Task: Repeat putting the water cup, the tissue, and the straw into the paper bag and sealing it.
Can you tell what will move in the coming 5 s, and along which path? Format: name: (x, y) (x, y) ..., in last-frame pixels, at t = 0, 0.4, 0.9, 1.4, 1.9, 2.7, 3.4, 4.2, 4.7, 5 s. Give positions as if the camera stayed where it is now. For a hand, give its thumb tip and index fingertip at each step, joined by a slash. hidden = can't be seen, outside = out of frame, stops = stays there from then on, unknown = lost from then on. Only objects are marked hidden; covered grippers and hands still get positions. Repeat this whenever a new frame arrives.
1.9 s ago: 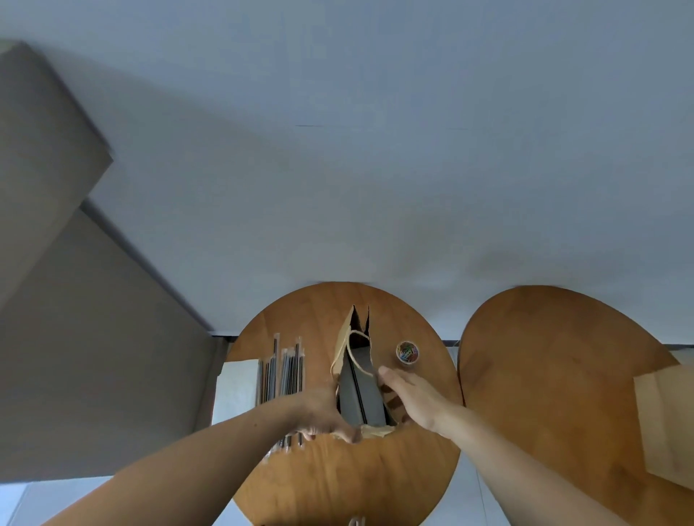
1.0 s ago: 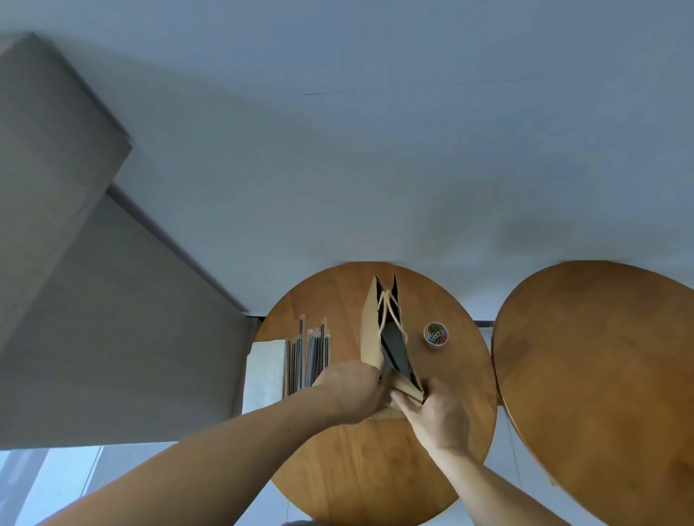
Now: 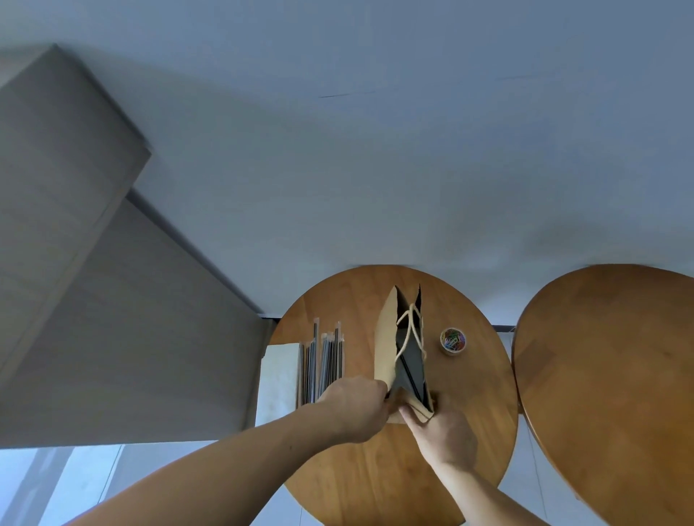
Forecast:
brown paper bag: (402, 358) (395, 351) (402, 393) (407, 395) (410, 394) (428, 372) (426, 369) (426, 371) stops
left hand: (389, 396)/(370, 405) (418, 367)/(393, 377) (377, 367)/(378, 381) (394, 379)/(391, 373) (400, 380)/(390, 385) (398, 372)/(398, 370) (402, 360)/(401, 357) (400, 359)/(399, 360) stops
right hand: (400, 404)/(426, 406) (387, 420)/(398, 388) (423, 360)/(422, 327) (415, 373)/(431, 377) (414, 377)/(425, 372) (457, 336)/(453, 341) (457, 346)/(448, 342) (453, 344)/(450, 341) (455, 342)/(457, 343) (455, 345)/(450, 340)

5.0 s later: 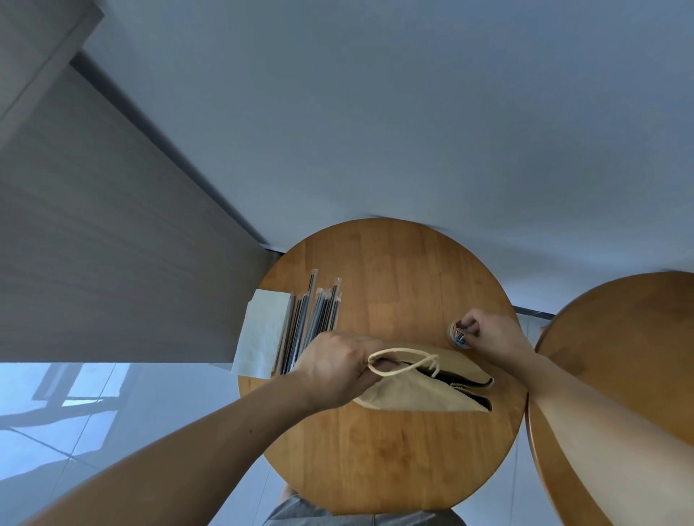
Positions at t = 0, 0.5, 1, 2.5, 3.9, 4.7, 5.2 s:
brown paper bag: (421, 382) (420, 383) (415, 387) (399, 404) (401, 392) (397, 399) (411, 391)
paper clip: hidden hidden (457, 306) hidden (411, 357) (403, 367) (410, 367)
left hand: (392, 359)/(393, 357) (392, 360)/(394, 357) (393, 357)/(388, 352) (408, 356)/(395, 358) (402, 347)/(396, 351) (398, 359)/(383, 374) (349, 384)/(349, 358)
right hand: (469, 335)/(463, 327) (470, 335)/(467, 336) (454, 307)/(451, 297) (420, 366)/(414, 360) (414, 346)/(414, 347) (409, 359)/(411, 357) (464, 396)/(465, 363)

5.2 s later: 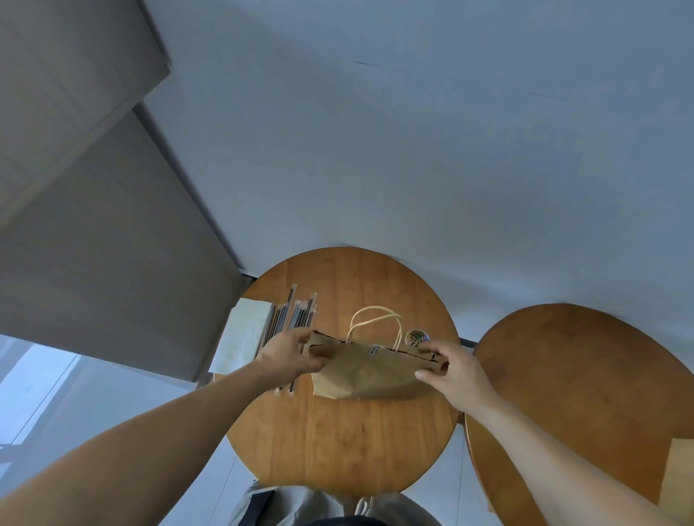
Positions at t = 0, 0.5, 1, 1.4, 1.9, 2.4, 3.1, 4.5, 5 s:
brown paper bag: (374, 369) (364, 357) (192, 316) hidden hidden outside outside outside hidden
paper clip: (374, 350) (368, 321) (226, 201) hidden hidden outside outside hidden hidden
left hand: (326, 362)/(327, 343) (311, 333)/(315, 338) (109, 242)/(124, 235) unknown
right hand: (413, 373)/(415, 347) (417, 335)/(417, 332) (331, 227)/(340, 234) outside unknown

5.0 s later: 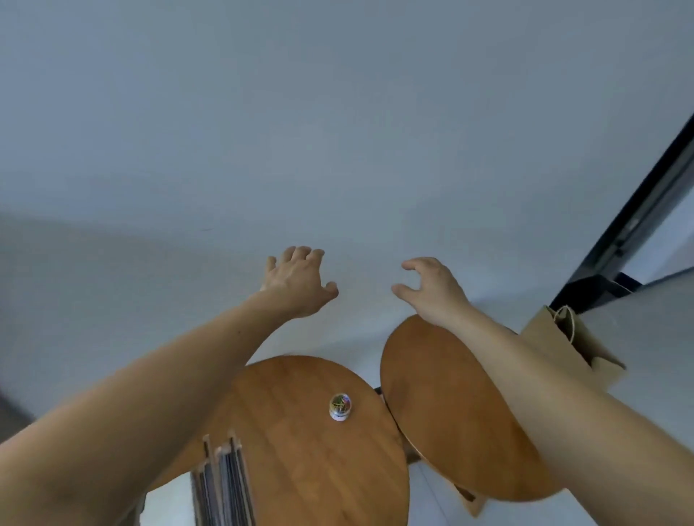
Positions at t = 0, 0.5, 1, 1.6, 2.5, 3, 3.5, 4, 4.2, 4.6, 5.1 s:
brown paper bag: (571, 347) (587, 354) (595, 350) (586, 362) (295, 385) (271, 434) (284, 426) (298, 422) stops
left hand: (335, 280)/(318, 247) (460, 294)/(445, 265) (507, 321)/(490, 296) (482, 337)/(464, 311) (260, 379)/(239, 359) (276, 443)/(258, 445) (273, 439)/(275, 450) (255, 447)/(256, 455) (273, 440)/(267, 442) (253, 431)/(232, 408) (147, 332)/(116, 301)
right hand: (393, 285)/(404, 264) (546, 322)/(551, 315) (582, 366)/(593, 370) (569, 361)/(571, 365) (316, 386)/(315, 393) (286, 465)/(292, 461) (302, 410)/(310, 397) (333, 419)/(333, 409) (322, 423)/(325, 412) (323, 383)/(310, 363) (208, 304)/(203, 283)

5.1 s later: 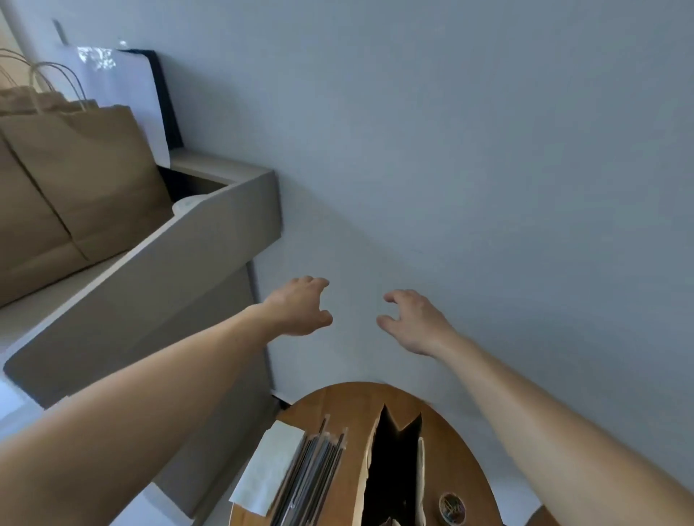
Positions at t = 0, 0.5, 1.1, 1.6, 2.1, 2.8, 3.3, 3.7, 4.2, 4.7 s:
brown paper bag: (393, 475) (393, 475) (393, 475) (393, 475) (393, 475) (393, 475) (392, 492) (394, 494) (412, 484) (401, 488)
clear lidded water cup: (189, 204) (189, 204) (182, 221) (164, 185) (274, 167) (420, 363) (403, 413) (397, 441) (407, 456) (381, 486)
left hand: (328, 311)/(325, 276) (184, 188)/(185, 156) (126, 214)/(129, 187) (124, 194)/(126, 165) (224, 181)/(230, 148) (373, 379)/(379, 347) (381, 476)/(358, 476) (365, 444)/(358, 459) (367, 442)/(364, 454) (360, 445)/(355, 451)
right hand: (378, 316)/(386, 295) (238, 186)/(252, 169) (161, 220)/(196, 206) (150, 184)/(180, 149) (261, 160)/(298, 116) (402, 363)/(431, 326) (390, 429)/(408, 375) (397, 479)/(386, 410) (396, 481)/(409, 424) (376, 506)/(393, 461)

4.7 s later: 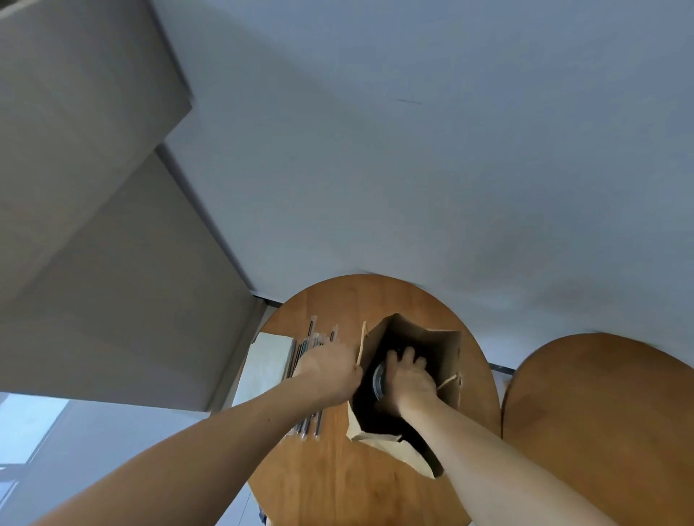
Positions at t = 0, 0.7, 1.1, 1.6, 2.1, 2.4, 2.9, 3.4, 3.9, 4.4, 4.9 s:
white tissue: (265, 365) (265, 365) (265, 365) (265, 365) (265, 365) (265, 365) (233, 366) (238, 369) (243, 358) (231, 356) (232, 362)
left hand: (355, 358)/(350, 363) (353, 378)/(343, 385) (353, 397)/(374, 330) (335, 317)/(335, 273) (237, 339)/(238, 331) (231, 349)/(229, 333) (233, 367)/(232, 351) (228, 373)/(229, 359) (240, 371)/(242, 363) (257, 356)/(257, 359) (252, 360)/(256, 360)
right hand: (378, 401)/(390, 356) (367, 406)/(381, 359) (393, 368)/(412, 382) (369, 310)/(377, 288) (284, 344)/(274, 351) (276, 365)/(277, 374) (277, 374)/(281, 382) (285, 377)/(285, 379) (280, 368)/(285, 362) (273, 365)/(279, 357) (301, 389)/(320, 385)

